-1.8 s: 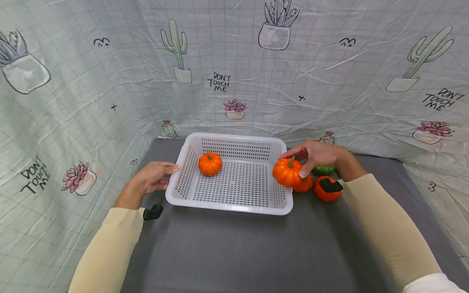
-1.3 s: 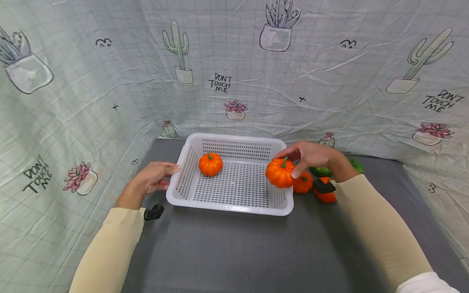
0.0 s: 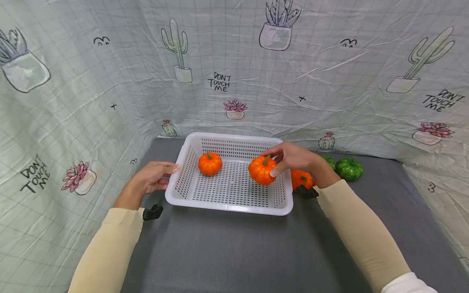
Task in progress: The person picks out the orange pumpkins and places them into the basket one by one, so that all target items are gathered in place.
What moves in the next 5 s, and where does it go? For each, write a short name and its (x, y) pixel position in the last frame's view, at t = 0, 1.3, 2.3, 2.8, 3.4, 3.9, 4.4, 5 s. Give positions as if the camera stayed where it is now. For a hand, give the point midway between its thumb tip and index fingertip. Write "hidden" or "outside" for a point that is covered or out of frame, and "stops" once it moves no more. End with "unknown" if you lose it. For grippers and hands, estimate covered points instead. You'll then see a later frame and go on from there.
orange toy pumpkin: (262, 170) (247, 164) (238, 162) (237, 160) (236, 159) (235, 159) stops
right hand: (262, 166) (246, 162) (238, 158) (237, 156) (236, 155) (235, 155) stops

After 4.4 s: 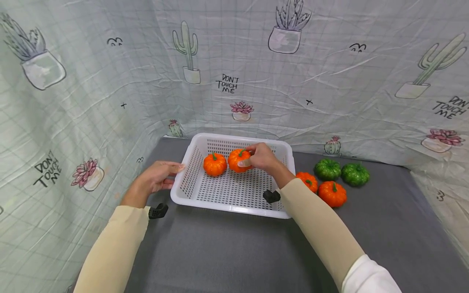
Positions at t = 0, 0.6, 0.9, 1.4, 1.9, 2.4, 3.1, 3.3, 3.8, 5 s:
right hand: (240, 157) (237, 158) (237, 158) (237, 159) (238, 161) (238, 161) (238, 162) (238, 162) (243, 160) (274, 152)

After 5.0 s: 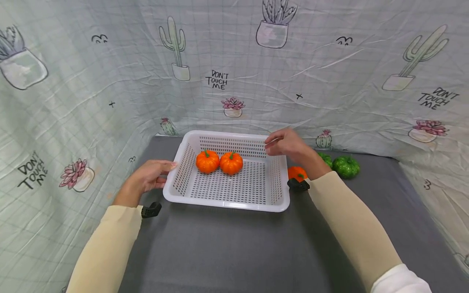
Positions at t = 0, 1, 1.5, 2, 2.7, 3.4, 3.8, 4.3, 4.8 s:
right hand: (265, 148) (293, 155) (310, 161) (325, 171) (323, 182) stops

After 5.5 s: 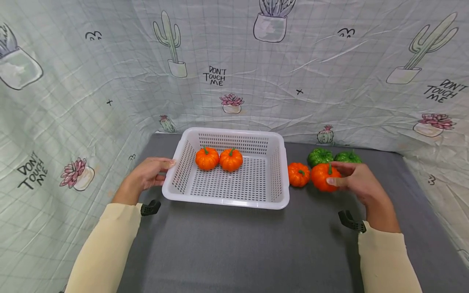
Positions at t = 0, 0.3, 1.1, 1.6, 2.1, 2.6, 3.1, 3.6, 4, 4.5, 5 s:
orange toy pumpkin: (325, 177) (324, 175) (320, 171) (317, 169) (312, 167) (305, 164) (296, 163) (286, 164) (278, 163) (267, 164) (258, 165)
right hand: (327, 172) (327, 169) (322, 166) (319, 163) (315, 161) (307, 158) (298, 157) (286, 158) (278, 158) (267, 159) (257, 160)

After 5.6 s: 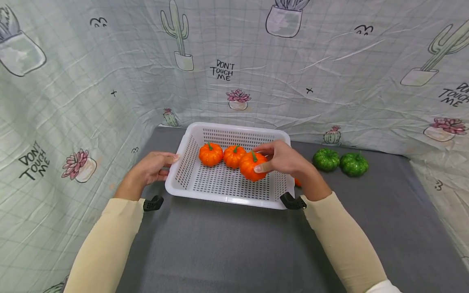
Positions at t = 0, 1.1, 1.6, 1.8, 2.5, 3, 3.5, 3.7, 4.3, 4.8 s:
orange toy pumpkin: (254, 166) (240, 168) (234, 170) (231, 170) (226, 171) (223, 172) (221, 174) (219, 175) (215, 176) (212, 176)
right hand: (252, 160) (237, 163) (231, 165) (228, 165) (222, 166) (220, 168) (217, 169) (217, 170) (213, 172) (210, 172)

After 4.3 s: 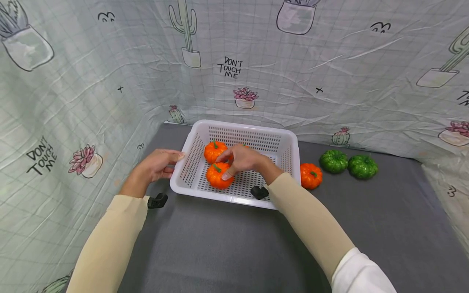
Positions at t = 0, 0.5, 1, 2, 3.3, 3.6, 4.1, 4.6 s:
right hand: (218, 171) (215, 171) (212, 172) (213, 171) (227, 154) (244, 148) (284, 147) (314, 157)

